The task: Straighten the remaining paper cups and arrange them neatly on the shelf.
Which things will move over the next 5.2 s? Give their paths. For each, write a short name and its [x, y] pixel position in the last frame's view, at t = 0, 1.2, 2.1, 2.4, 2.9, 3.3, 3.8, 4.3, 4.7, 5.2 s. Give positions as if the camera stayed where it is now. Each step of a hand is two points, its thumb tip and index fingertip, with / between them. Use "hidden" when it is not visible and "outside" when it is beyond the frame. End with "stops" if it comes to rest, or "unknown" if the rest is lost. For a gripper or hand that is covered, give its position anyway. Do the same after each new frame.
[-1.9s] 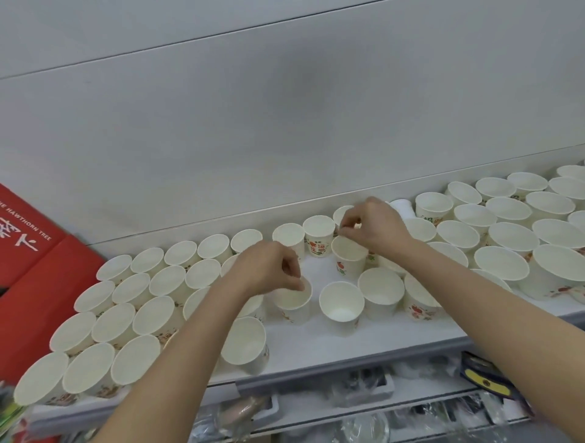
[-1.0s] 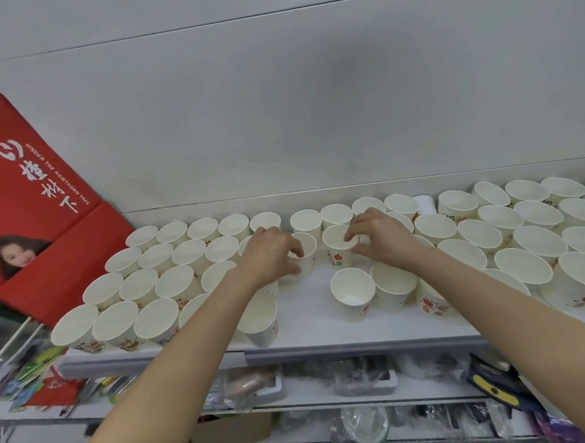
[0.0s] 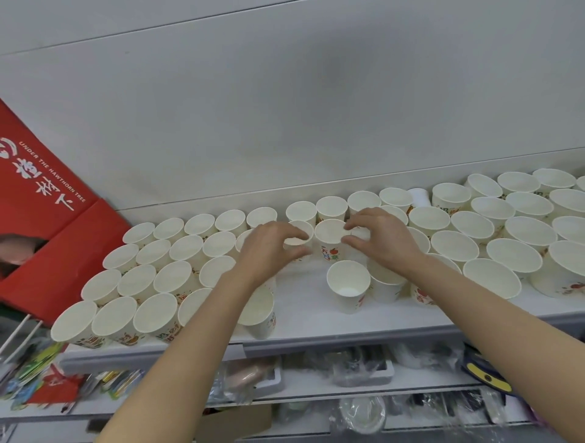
white paper cup with red print: [348, 285] [301, 274] [297, 269] [298, 268] [295, 262] stops
white paper cup with red print: [387, 280] [356, 271] [332, 271] [335, 266] stops
white paper cup with red print: [430, 285] [430, 285] [430, 285] [430, 285] [430, 285] [430, 285] [434, 287] [304, 306] [300, 302] [299, 298]
white paper cup with red print: [492, 279] [492, 279] [492, 279] [492, 279] [492, 279] [492, 279] [482, 286] [375, 302] [346, 300] [338, 302]
left hand: [311, 247]/[307, 235] [312, 280]/[310, 241] [295, 277]/[295, 242] [299, 280]/[298, 242] [259, 319]/[242, 304] [284, 316]/[269, 293] [429, 296]/[425, 289] [306, 313]/[301, 311] [300, 310]/[295, 302] [325, 282]/[313, 260]
right hand: [343, 238]/[347, 229] [353, 277]/[344, 238] [323, 283]/[334, 245] [332, 281]/[339, 236] [408, 274]/[420, 250] [459, 286]/[475, 262] [489, 306]/[494, 296] [374, 322]/[385, 320] [340, 320]/[357, 271] [376, 282]/[389, 253]

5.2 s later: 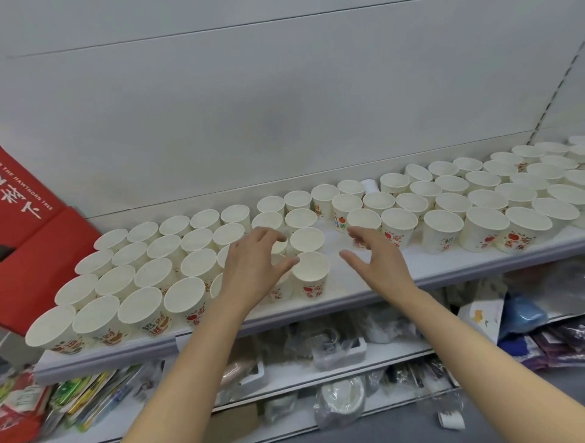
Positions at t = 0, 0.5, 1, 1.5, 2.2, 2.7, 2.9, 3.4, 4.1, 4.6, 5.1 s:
white paper cup with red print: [363, 224] [362, 237] [376, 252] stops
white paper cup with red print: [346, 208] [349, 210] [339, 223] [337, 231] stops
white paper cup: [370, 186] [370, 186] [370, 186] [372, 188] [374, 191] [374, 183] [385, 182] stops
white paper cup with red print: [378, 203] [378, 203] [374, 206] [376, 210] [376, 210] [376, 210] [376, 210] [363, 215] [372, 221] stops
left hand: [298, 254]/[286, 238] [341, 208]/[343, 195] [336, 226]/[334, 224] [333, 197]/[328, 196] [354, 199]/[351, 199] [343, 196]/[341, 190] [326, 206]/[326, 201] [337, 230]/[338, 230] [327, 199]/[325, 195] stops
right hand: [341, 252]/[348, 228] [368, 245]/[365, 239] [371, 193]/[368, 192] [352, 194]/[350, 197] [373, 185]/[374, 180] [378, 188]/[377, 188] [376, 195]/[379, 194] [369, 220]/[372, 225] [352, 197]/[353, 199] [355, 196]/[355, 200] [354, 197]/[349, 199]

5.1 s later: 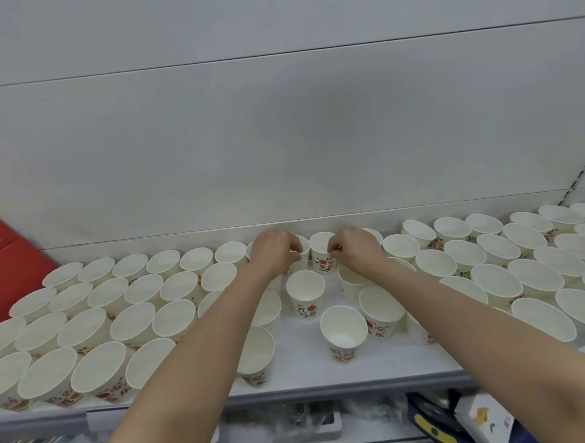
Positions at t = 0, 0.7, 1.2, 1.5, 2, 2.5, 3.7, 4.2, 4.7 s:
white paper cup with red print: [344, 333] [344, 333] [344, 333] [344, 333] [344, 333] [344, 333] [313, 312] [314, 307] [313, 302]
white paper cup with red print: [305, 293] [311, 290] [310, 288] [302, 287] [304, 285] [303, 282] [299, 272] stops
white paper cup with red print: [352, 282] [353, 277] [341, 278] [335, 277] [330, 275] [333, 275] [337, 267] stops
white paper cup with red print: [381, 311] [381, 311] [381, 311] [381, 311] [381, 311] [381, 311] [351, 312] [350, 302] [345, 296]
left hand: [300, 251]/[300, 245] [313, 292]/[316, 291] [304, 296]/[305, 287] [294, 287]/[295, 282] [301, 282]/[301, 280] [306, 283]/[306, 279] [307, 313]/[309, 308] [325, 329]/[296, 260] [323, 315]/[304, 259]
right hand: [335, 252]/[330, 253] [347, 282]/[349, 280] [344, 278]/[340, 280] [347, 280]/[339, 281] [334, 276]/[335, 277] [339, 277]/[337, 278] [362, 319]/[359, 316] [333, 316]/[353, 264] [337, 310]/[351, 264]

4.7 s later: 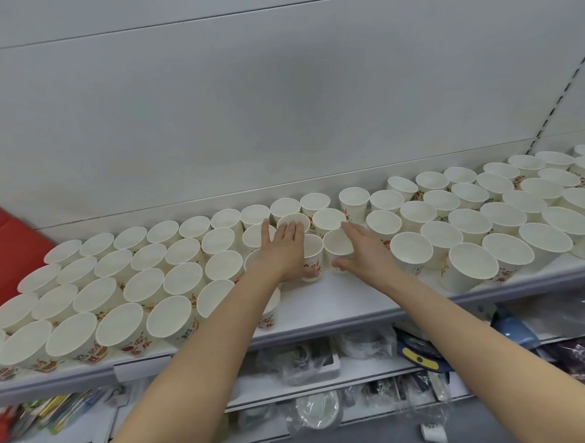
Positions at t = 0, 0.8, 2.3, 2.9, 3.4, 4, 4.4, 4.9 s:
white paper cup with red print: [410, 253] [410, 253] [334, 304] [316, 297] [308, 291] stops
white paper cup with red print: [469, 267] [469, 267] [352, 283] [344, 282] stops
left hand: [319, 266]/[299, 219] [283, 274]/[263, 234] [320, 303]/[307, 295] [314, 305]/[302, 283] [305, 307]/[272, 261] [255, 327]/[216, 278] [221, 322]/[215, 312] [283, 325]/[265, 271]
right hand: [332, 260]/[343, 219] [368, 257]/[374, 232] [352, 291]/[352, 280] [340, 296]/[350, 252] [338, 298]/[363, 240] [337, 296]/[367, 241] [261, 317]/[259, 284] [310, 303]/[317, 272]

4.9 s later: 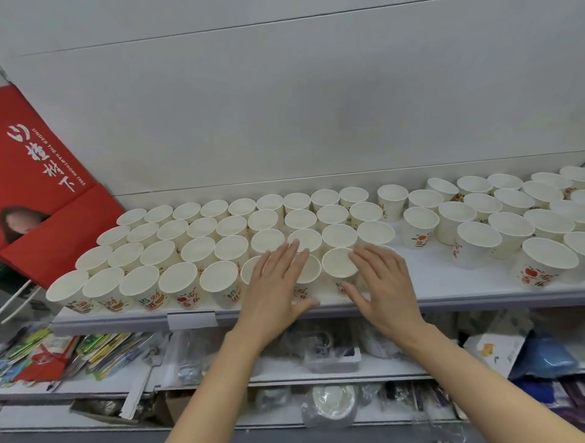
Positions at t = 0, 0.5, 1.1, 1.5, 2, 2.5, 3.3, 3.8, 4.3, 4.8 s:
white paper cup with red print: [420, 227] [420, 227] [413, 238] [414, 243] [414, 243] [414, 243] [424, 230] [408, 217] [403, 218] [404, 211]
white paper cup with red print: [425, 199] [425, 199] [427, 204] [418, 205] [414, 199] [417, 197] stops
white paper cup with red print: [455, 218] [455, 218] [455, 218] [455, 218] [455, 218] [455, 218] [444, 220] [436, 221] [431, 219] [436, 208]
left hand: [317, 297]/[305, 247] [348, 251]/[341, 226] [412, 239]/[404, 240] [400, 199]/[398, 193] [395, 208]/[383, 198] [392, 205]/[388, 202] [419, 231]/[416, 229] [404, 219]/[402, 218] [395, 216]/[394, 219] [483, 244]/[478, 234]
right hand: [344, 280]/[353, 255] [420, 248]/[424, 230] [429, 198]/[426, 199] [421, 202]/[417, 205] [419, 200]/[417, 202] [427, 199]/[420, 197] [446, 224]/[466, 223] [450, 206]/[449, 206] [439, 217]/[437, 219] [476, 204]/[474, 206]

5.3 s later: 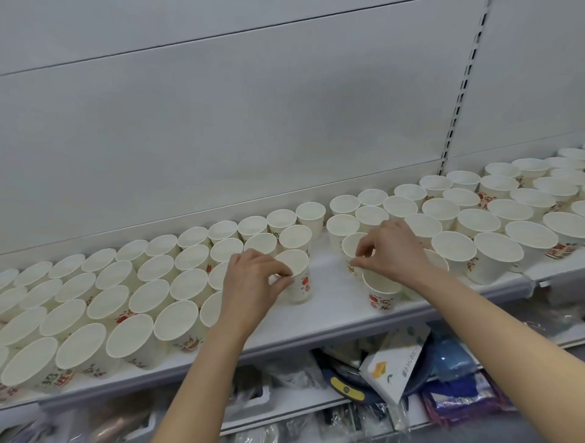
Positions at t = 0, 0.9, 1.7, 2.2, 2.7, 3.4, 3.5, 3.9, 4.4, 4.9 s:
white paper cup with red print: [293, 274] [267, 275] [263, 266] stops
white paper cup with red print: [356, 250] [298, 267] [304, 261] stops
white paper cup with red print: [382, 289] [382, 289] [364, 284] [284, 301] [271, 309] [268, 289] stops
white paper cup with red print: [431, 266] [431, 266] [424, 273] [329, 288] [317, 293] [309, 296] stops
white paper cup with red print: [343, 229] [343, 229] [343, 229] [343, 229] [343, 229] [343, 229] [343, 229] [340, 248] [337, 253] [337, 253]
white paper cup with red print: [371, 217] [371, 217] [371, 217] [371, 217] [371, 217] [371, 217] [371, 217] [364, 224] [363, 247] [364, 243]
left hand: [292, 278]/[289, 274] [276, 277]/[270, 270] [353, 284]/[354, 283] [280, 301]/[278, 304] [279, 318]/[272, 306] [304, 247]/[304, 241] [328, 239]/[328, 229] [338, 248]/[337, 248] [316, 209]/[315, 207] [317, 214]/[317, 213]
right hand: [350, 258]/[357, 256] [297, 277]/[303, 273] [443, 284]/[437, 274] [331, 302]/[330, 295] [323, 311]/[318, 294] [364, 241]/[362, 238] [377, 230]/[374, 227] [364, 226]/[365, 226] [358, 227]/[364, 234] [344, 212]/[348, 213]

